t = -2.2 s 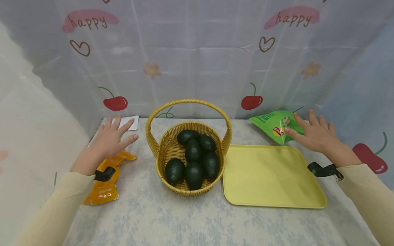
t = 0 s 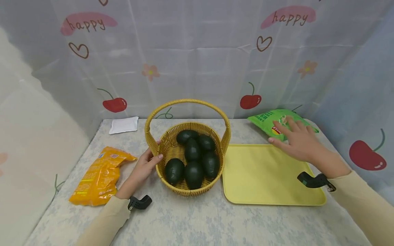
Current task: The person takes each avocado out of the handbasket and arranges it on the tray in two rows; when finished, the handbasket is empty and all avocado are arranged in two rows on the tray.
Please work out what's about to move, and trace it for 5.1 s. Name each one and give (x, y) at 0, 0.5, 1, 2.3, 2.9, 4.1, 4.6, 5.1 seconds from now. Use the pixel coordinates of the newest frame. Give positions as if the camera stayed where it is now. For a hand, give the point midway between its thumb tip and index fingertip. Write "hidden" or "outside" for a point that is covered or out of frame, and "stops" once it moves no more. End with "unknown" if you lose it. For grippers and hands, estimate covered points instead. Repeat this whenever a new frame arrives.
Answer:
dark green avocado: (194, 175) (194, 175) (194, 175) (194, 175) (192, 177) (192, 176) (198, 165) (212, 164)
right hand: (273, 131) (256, 137) (241, 147) (190, 168) (185, 176) (186, 178) (193, 165) (211, 160)

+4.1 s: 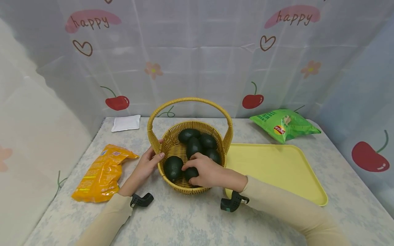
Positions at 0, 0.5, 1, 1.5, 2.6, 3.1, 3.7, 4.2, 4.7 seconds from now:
dark green avocado: (194, 175) (200, 164) (214, 164) (237, 164) (236, 155) (235, 150) (234, 149) stops
right hand: (187, 177) (195, 164) (213, 159) (236, 163) (234, 150) (234, 144) (234, 144) (234, 142) (239, 141)

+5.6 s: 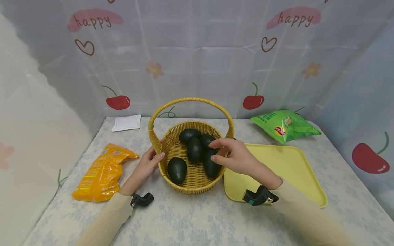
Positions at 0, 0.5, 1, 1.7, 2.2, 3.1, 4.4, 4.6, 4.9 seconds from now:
dark green avocado: (177, 170) (177, 170) (177, 170) (178, 173) (180, 175) (195, 166) (250, 159) (254, 157) (259, 153)
right hand: (212, 153) (185, 161) (176, 165) (174, 172) (175, 172) (189, 166) (249, 158) (254, 154) (257, 149)

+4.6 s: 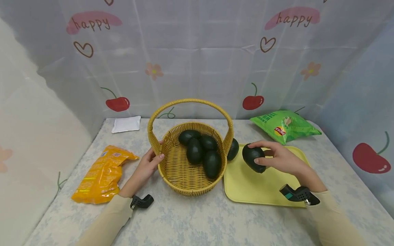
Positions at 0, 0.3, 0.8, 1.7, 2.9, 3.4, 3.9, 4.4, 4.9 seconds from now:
dark green avocado: (254, 158) (258, 154) (262, 152) (260, 149) stops
right hand: (254, 155) (257, 150) (259, 147) (260, 144) (269, 137) (256, 142) (233, 153) (208, 157) (202, 161)

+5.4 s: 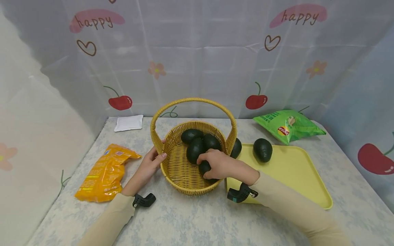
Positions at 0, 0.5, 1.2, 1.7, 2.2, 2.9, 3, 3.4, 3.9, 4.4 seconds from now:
dark green avocado: (209, 169) (208, 169) (209, 162) (216, 159) (237, 163) (286, 156) (293, 155) (303, 154) (304, 155) (300, 152)
right hand: (203, 171) (201, 171) (203, 163) (210, 158) (233, 163) (284, 154) (291, 152) (301, 149) stops

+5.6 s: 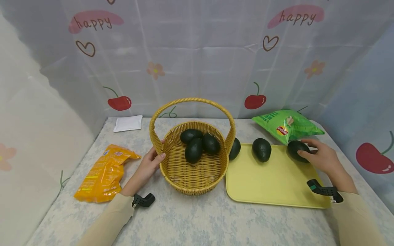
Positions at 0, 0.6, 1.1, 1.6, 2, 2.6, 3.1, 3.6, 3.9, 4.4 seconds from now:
right hand: (301, 147) (302, 146) (310, 141) (273, 141) (234, 150) (204, 148) (189, 148) (181, 156) stops

